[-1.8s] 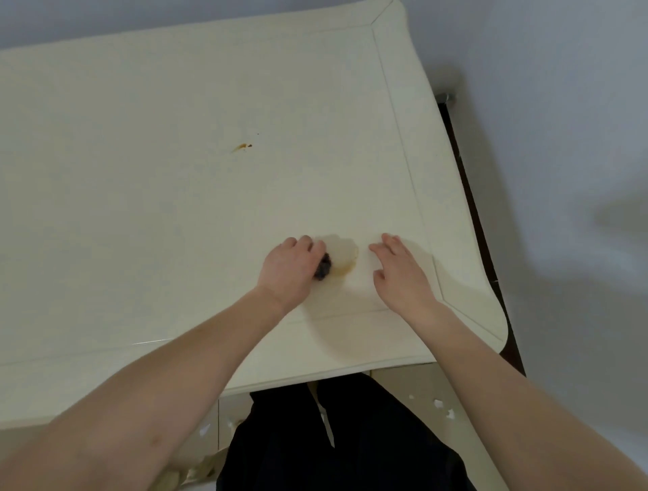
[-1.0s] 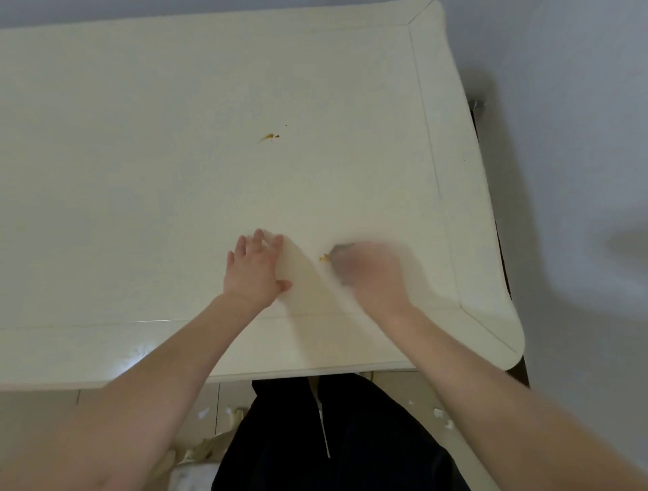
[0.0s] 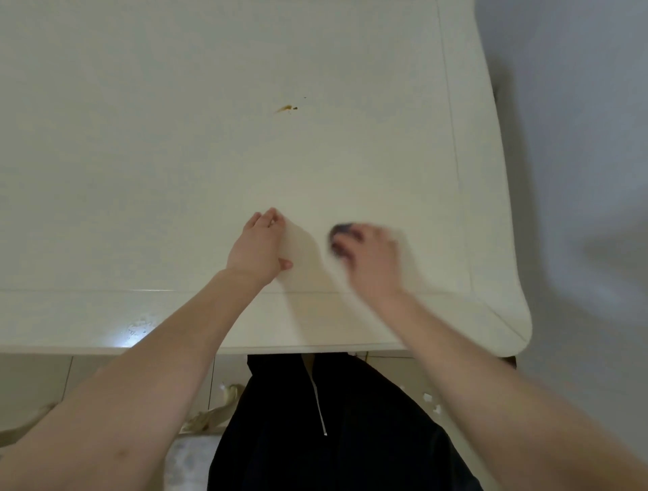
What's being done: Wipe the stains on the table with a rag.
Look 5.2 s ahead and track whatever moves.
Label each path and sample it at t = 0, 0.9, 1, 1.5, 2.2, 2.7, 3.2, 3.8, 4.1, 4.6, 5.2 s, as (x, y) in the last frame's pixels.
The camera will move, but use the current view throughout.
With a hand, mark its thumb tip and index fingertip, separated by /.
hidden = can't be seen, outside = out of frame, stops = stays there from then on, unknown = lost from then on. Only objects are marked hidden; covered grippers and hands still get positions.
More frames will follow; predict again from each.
dark multicolored rag: (342, 238) (384, 294) (409, 292) (325, 322) (367, 226) (318, 184) (261, 190) (252, 170) (266, 164) (274, 128) (303, 129)
left hand: (289, 260)/(277, 209) (242, 282)/(261, 253) (230, 290)/(251, 259) (238, 299)/(253, 273) (246, 247)/(233, 213) (221, 237)/(234, 206) (192, 184)/(207, 176) (203, 151)/(207, 141) (253, 169)/(270, 140) (267, 125)/(277, 117) (294, 133)/(310, 125)
right hand: (347, 254)/(338, 237) (394, 310)/(384, 294) (417, 310)/(408, 291) (341, 339)/(332, 321) (365, 238)/(362, 219) (328, 193)/(316, 177) (267, 200)/(252, 189) (256, 176)/(250, 145) (311, 143)/(320, 122) (336, 135)/(340, 116) (335, 131)/(338, 112)

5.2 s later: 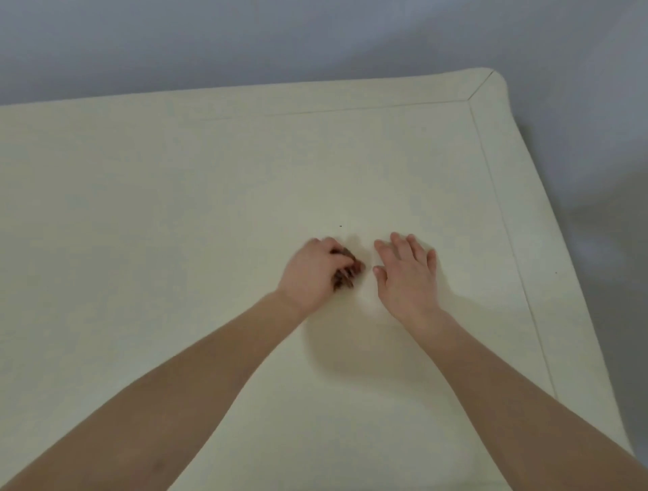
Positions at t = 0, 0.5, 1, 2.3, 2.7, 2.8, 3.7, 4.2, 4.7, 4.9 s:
dark multicolored rag: (344, 268) (341, 256) (356, 249) (335, 192) (352, 193) (352, 192) (378, 133) (373, 174) (358, 212) (366, 193)
left hand: (334, 274)/(351, 262) (339, 267)/(349, 258) (363, 250)/(367, 248) (324, 183)/(336, 174) (349, 195)/(360, 195) (352, 196)/(362, 197) (368, 139)/(385, 133) (370, 180)/(385, 171) (314, 179)/(316, 157) (341, 181)/(324, 155)
right hand: (379, 266)/(380, 241) (379, 266)/(380, 241) (386, 265)/(383, 239) (384, 206)/(384, 185) (381, 208)/(382, 188) (381, 206)/(382, 187) (380, 209)/(382, 185) (384, 208)/(384, 186) (363, 229)/(352, 212) (371, 189)/(362, 184)

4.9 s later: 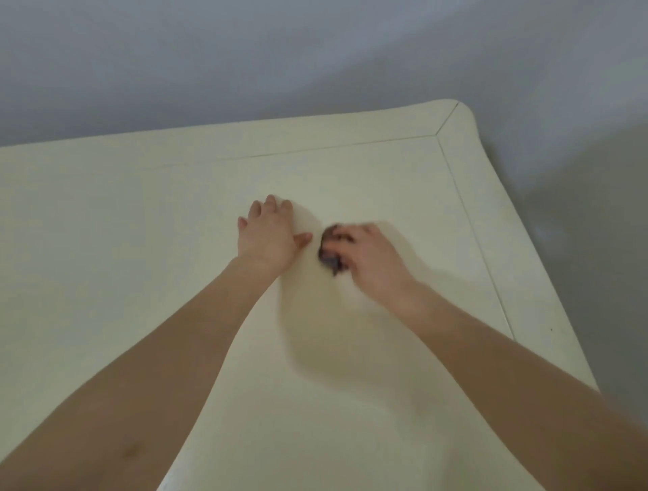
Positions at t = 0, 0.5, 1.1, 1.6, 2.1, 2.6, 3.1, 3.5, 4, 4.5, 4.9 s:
dark multicolored rag: (333, 249) (322, 191) (322, 128) (322, 147) (380, 250) (398, 382) (373, 417) (356, 362) outside outside outside
left hand: (303, 234)/(283, 204) (310, 233)/(283, 198) (311, 241)/(292, 186) (311, 240)/(293, 187) (318, 281)/(315, 255) (327, 360)/(320, 318) (352, 412)/(312, 341) (348, 411)/(312, 339) (344, 412)/(308, 342) outside/(375, 490) outside
right hand: (339, 246)/(327, 238) (330, 208)/(315, 198) (328, 132)/(319, 126) (340, 158)/(324, 146) (382, 259)/(379, 252) (413, 368)/(392, 361) (383, 436)/(365, 425) (361, 385)/(345, 376) outside outside outside

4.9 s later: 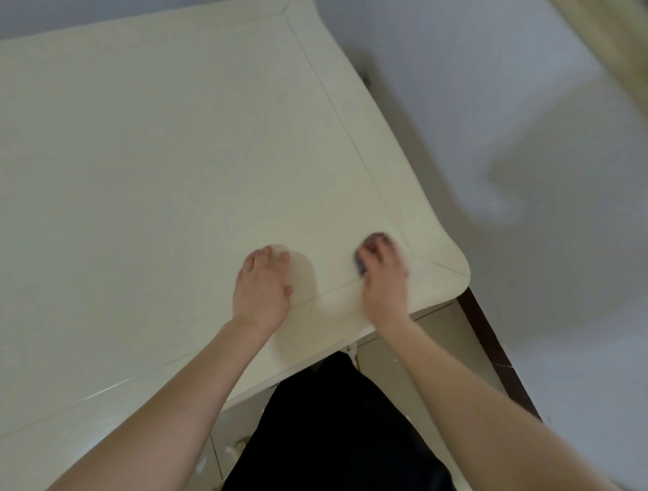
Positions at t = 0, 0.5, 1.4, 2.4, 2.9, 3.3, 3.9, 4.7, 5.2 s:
dark multicolored rag: (372, 253) (406, 250) (408, 249) (377, 192) (407, 212) (387, 162) (412, 196) (405, 205) (376, 162)
left hand: (288, 284)/(283, 250) (315, 278)/(308, 255) (400, 262)/(401, 242) (381, 199)/(384, 191) (404, 206)/(401, 206) (390, 176)/(397, 167) (413, 212)/(420, 206) (382, 187)/(383, 156) (336, 150)/(311, 121)
right hand: (369, 270)/(357, 255) (399, 274)/(387, 249) (465, 241)/(446, 225) (439, 216)/(419, 194) (418, 179)/(404, 159) (425, 174)/(409, 157) (431, 174)/(413, 161) (410, 213)/(398, 192) (380, 165)/(367, 154)

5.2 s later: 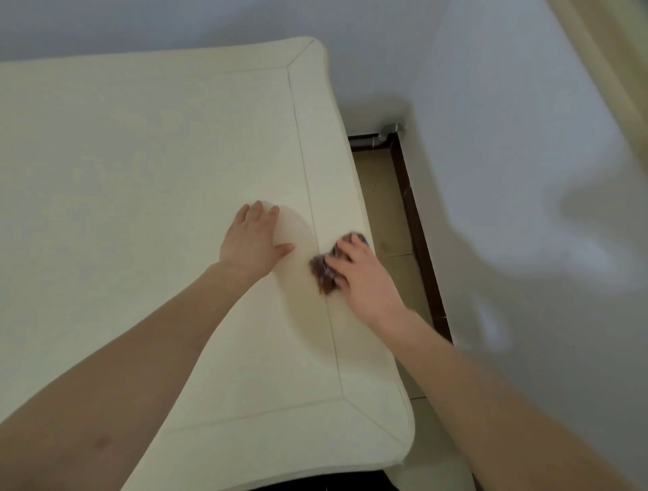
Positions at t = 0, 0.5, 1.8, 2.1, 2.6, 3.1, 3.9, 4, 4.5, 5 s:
dark multicolored rag: (334, 263) (312, 189) (313, 173) (303, 151) (303, 140) (287, 97) (307, 91) (314, 123) (340, 218) (373, 369)
left hand: (291, 240)/(271, 200) (281, 228)/(264, 188) (266, 161)/(257, 139) (268, 137)/(253, 107) (276, 132)/(259, 98) (275, 134)/(258, 86) (274, 134)/(259, 89) (274, 133)/(260, 93) (312, 246)/(309, 214) (331, 364)/(324, 313)
right hand: (338, 268)/(328, 251) (317, 206)/(309, 190) (318, 181)/(312, 166) (309, 148)/(296, 128) (316, 143)/(297, 119) (294, 100)/(281, 83) (311, 101)/(305, 92) (318, 128)/(311, 118) (352, 223)/(341, 200) (388, 376)/(367, 350)

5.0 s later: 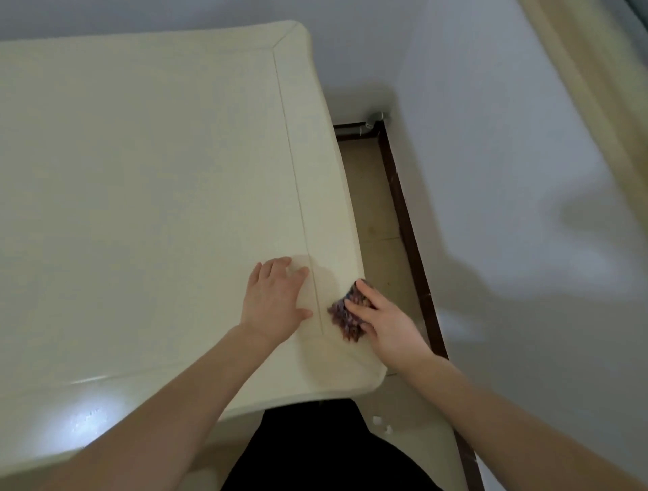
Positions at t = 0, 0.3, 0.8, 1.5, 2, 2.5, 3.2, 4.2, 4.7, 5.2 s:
dark multicolored rag: (350, 312) (352, 316) (359, 366) (294, 349) (312, 335) (194, 345) outside outside outside hidden
left hand: (312, 307)/(306, 263) (307, 354)/(294, 305) (278, 363)/(279, 330) (180, 369)/(194, 335) (141, 378)/(161, 345) (30, 415)/(51, 377) outside outside outside unknown
right hand: (364, 317)/(344, 295) (363, 322)/(349, 295) (375, 379)/(350, 357) (289, 375)/(283, 346) (319, 350)/(317, 336) (195, 363)/(192, 344) outside outside outside unknown

